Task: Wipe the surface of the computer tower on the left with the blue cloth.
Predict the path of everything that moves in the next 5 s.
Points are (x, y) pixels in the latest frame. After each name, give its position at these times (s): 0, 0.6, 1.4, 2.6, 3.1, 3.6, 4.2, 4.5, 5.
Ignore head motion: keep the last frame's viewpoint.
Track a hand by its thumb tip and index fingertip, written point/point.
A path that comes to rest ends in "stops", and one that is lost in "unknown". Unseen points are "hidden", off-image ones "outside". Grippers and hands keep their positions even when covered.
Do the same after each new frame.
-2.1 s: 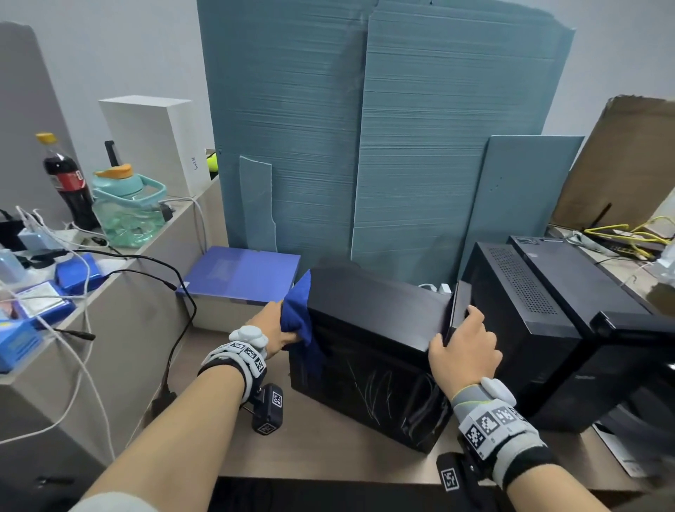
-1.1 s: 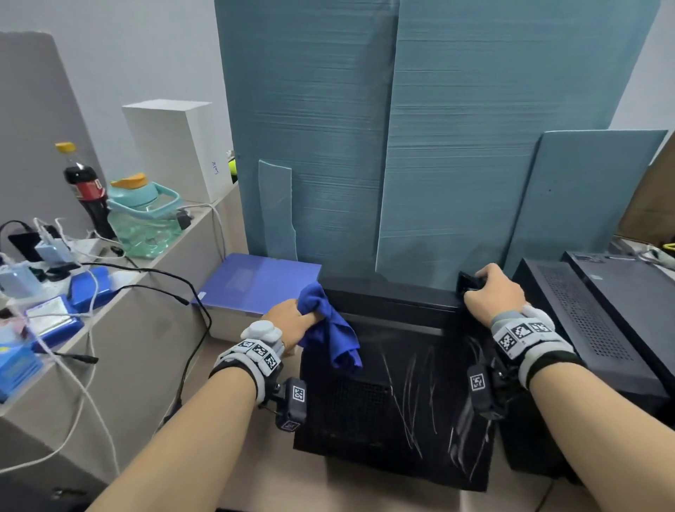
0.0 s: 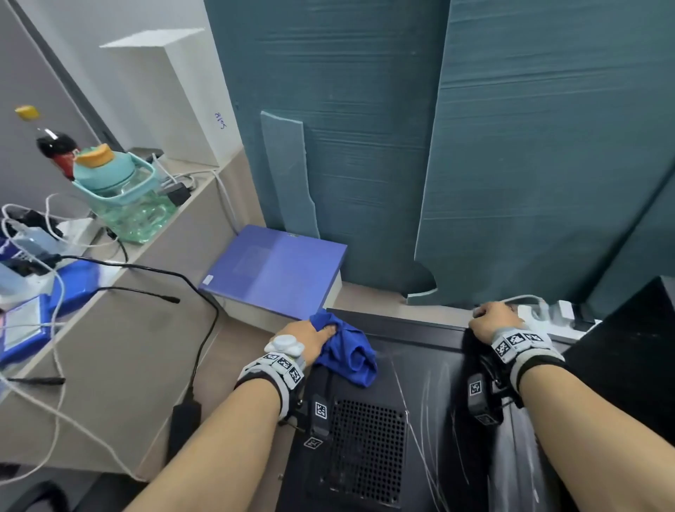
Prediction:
blue cloth: (346, 349) (361, 343) (368, 380) outside (469, 426) (494, 355) (526, 447) (512, 388) outside
left hand: (335, 325)/(321, 335) (353, 343)/(342, 318) (364, 394)/(365, 362) outside (467, 442)/(483, 412) (492, 362)/(500, 338) (514, 467)/(535, 441) (509, 401)/(521, 371) outside
right hand: (473, 327)/(472, 322) (481, 334)/(493, 322) (491, 437)/(513, 410) (505, 454)/(512, 426) (523, 461)/(524, 432) (527, 461)/(536, 430) (570, 479)/(582, 453) (555, 482)/(575, 457) (573, 462)/(584, 438)

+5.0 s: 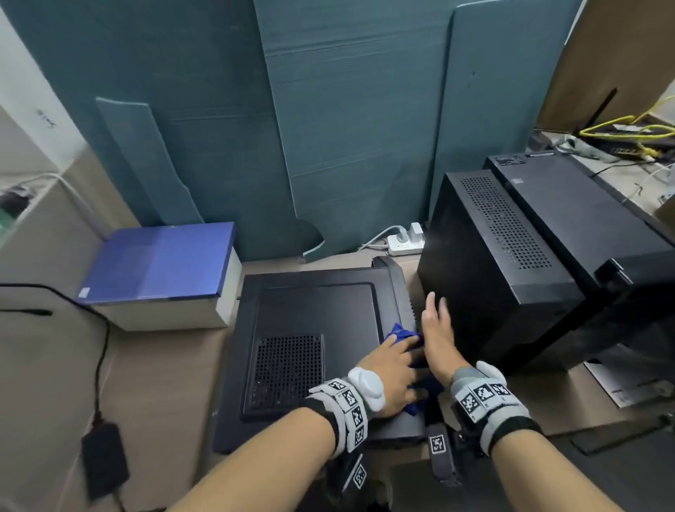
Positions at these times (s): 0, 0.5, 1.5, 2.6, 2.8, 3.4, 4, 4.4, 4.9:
black computer tower: (322, 354) (323, 367) (323, 367) (320, 364) (320, 364) (330, 370) (327, 367) (327, 365) (327, 371)
blue cloth: (409, 359) (362, 419) (360, 344) (373, 324) (368, 356) (263, 362) (373, 395) (410, 411) (334, 337)
left hand: (421, 395)/(428, 376) (341, 449)/(360, 413) (357, 354)/(356, 323) (383, 345)/(387, 317) (371, 373)/(375, 340) (255, 380)/(242, 350) (379, 431)/(365, 388) (416, 450)/(413, 405) (329, 352)/(322, 322)
right hand: (423, 302)/(432, 292) (388, 347)/(394, 319) (387, 353)/(392, 323) (395, 342)/(399, 321) (395, 343)/(400, 322) (392, 342)/(394, 326) (396, 350)/(388, 334) (407, 355)/(384, 336) (395, 347)/(392, 322)

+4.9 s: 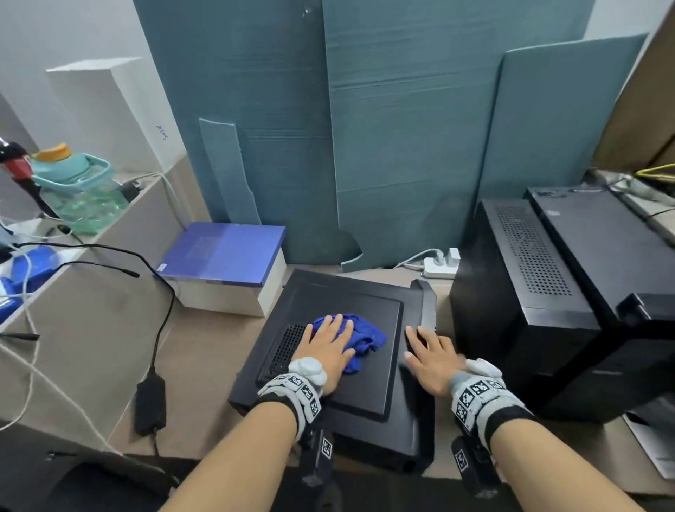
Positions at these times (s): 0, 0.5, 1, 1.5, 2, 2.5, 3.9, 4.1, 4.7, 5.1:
black computer tower: (343, 364) (356, 349) (364, 349) (355, 350) (353, 350) (350, 320) (353, 342) (348, 335) (342, 335) (348, 342)
blue cloth: (354, 336) (317, 280) (351, 275) (319, 273) (303, 275) (281, 245) (278, 267) (342, 264) (399, 302) (275, 290)
left hand: (347, 348)/(346, 320) (314, 284)/(309, 266) (348, 281)/(349, 272) (313, 273)/(309, 261) (307, 272)/(290, 275) (285, 236)/(271, 255) (284, 270)/(269, 262) (346, 272)/(335, 251) (405, 325)/(406, 296) (268, 305)/(260, 275)
right hand: (409, 354)/(410, 332) (407, 304)/(418, 295) (403, 289)/(415, 281) (402, 286)/(426, 279) (408, 289)/(427, 285) (402, 241)/(416, 226) (433, 265)/(442, 279) (436, 264)/(442, 274) (419, 261)/(440, 275) (420, 272)/(444, 276)

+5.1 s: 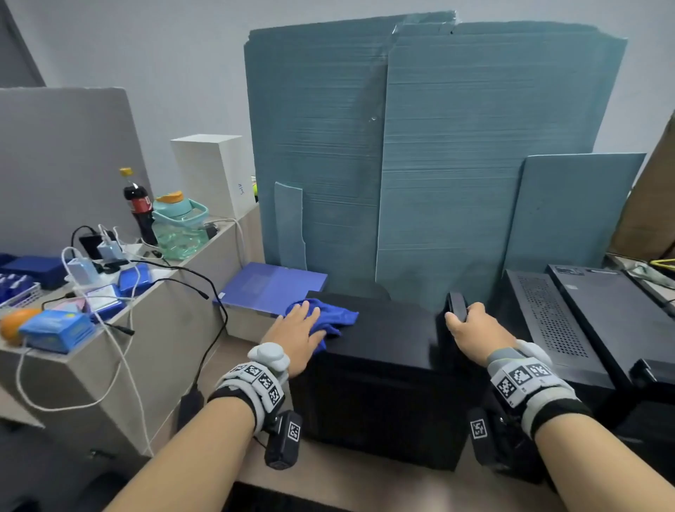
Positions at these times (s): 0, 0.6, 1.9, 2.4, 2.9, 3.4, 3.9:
black computer tower: (380, 378) (382, 364) (390, 391) (388, 389) stops
blue cloth: (327, 318) (324, 297) (312, 435) (315, 401) (347, 379) (352, 337) (387, 325)
left hand: (321, 329)/(316, 304) (336, 305)/(308, 307) (307, 451)/(298, 423) (309, 405)/(304, 391) (345, 386)/(337, 359) (349, 344)/(341, 322) (386, 329)/(382, 311)
right hand: (451, 318)/(472, 324) (445, 300)/(461, 310) (465, 453)/(468, 475) (441, 413)/(458, 394) (400, 368)/(409, 340) (401, 376)/(406, 346) (416, 361)/(427, 337)

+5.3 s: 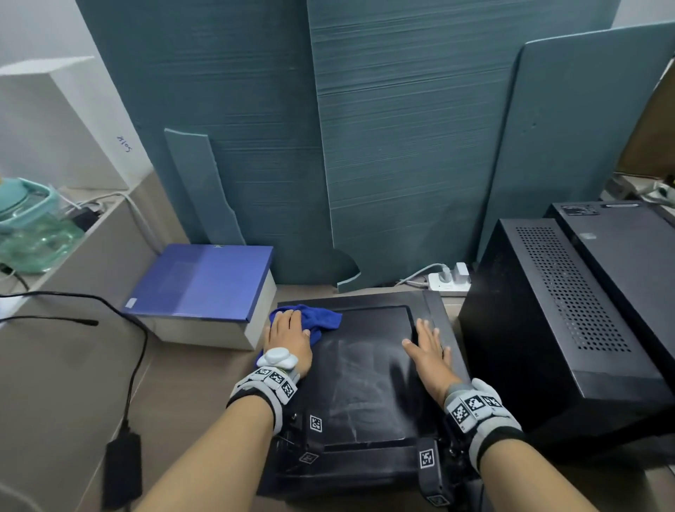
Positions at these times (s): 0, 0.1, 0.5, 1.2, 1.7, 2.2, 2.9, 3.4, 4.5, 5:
blue cloth: (311, 321) (317, 320) (394, 312) (355, 343) (393, 364) (296, 364) (300, 425) (304, 440) (365, 419) (413, 364)
left hand: (305, 332)/(300, 317) (313, 326)/(310, 311) (396, 326)/(405, 306) (347, 356)/(352, 326) (406, 388)/(408, 354) (286, 383)/(282, 356) (294, 443)/(298, 408) (323, 486)/(340, 437) (405, 456)/(418, 416) (422, 375)/(430, 344)
right hand: (403, 342)/(414, 318) (404, 340)/(413, 318) (420, 329)/(428, 313) (411, 339)/(404, 322) (436, 374)/(435, 352) (438, 390)/(437, 364) (443, 424)/(437, 394) (441, 429)/(440, 395) (429, 501)/(466, 388) (434, 502)/(474, 434)

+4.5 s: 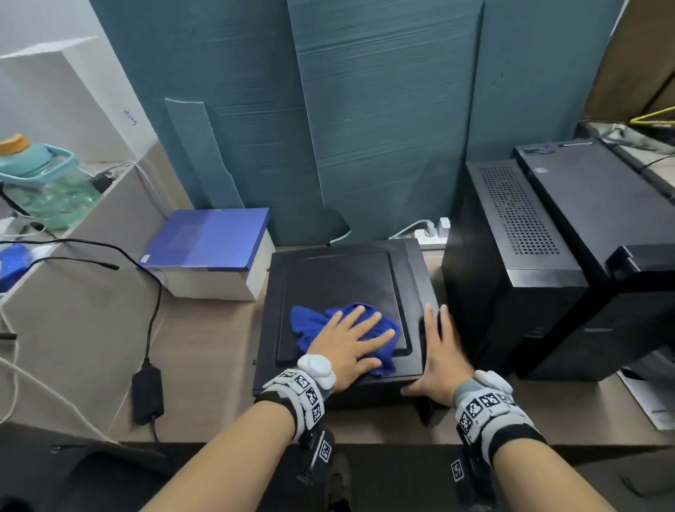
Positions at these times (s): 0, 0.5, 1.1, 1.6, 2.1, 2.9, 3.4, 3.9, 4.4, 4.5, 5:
blue cloth: (346, 333) (391, 294) (408, 320) (409, 269) (398, 258) (319, 295) (349, 340) (282, 345) (293, 354) (310, 347) (361, 274)
left hand: (379, 359)/(391, 329) (398, 301)/(407, 277) (424, 347)/(443, 326) (417, 278)/(429, 261) (418, 270)/(427, 252) (323, 308)/(327, 283) (382, 365)/(391, 331) (297, 358)/(297, 328) (331, 370)/(336, 337) (352, 366)/(358, 332) (374, 290)/(380, 266)
right hand: (399, 393)/(433, 305) (401, 389)/(440, 343) (398, 387)/(437, 346) (398, 379)/(438, 344) (397, 382)/(440, 349) (394, 390)/(438, 351) (396, 393)/(439, 355) (394, 394)/(436, 355) (395, 396)/(438, 359) (395, 394)/(439, 359) (396, 389)/(436, 355)

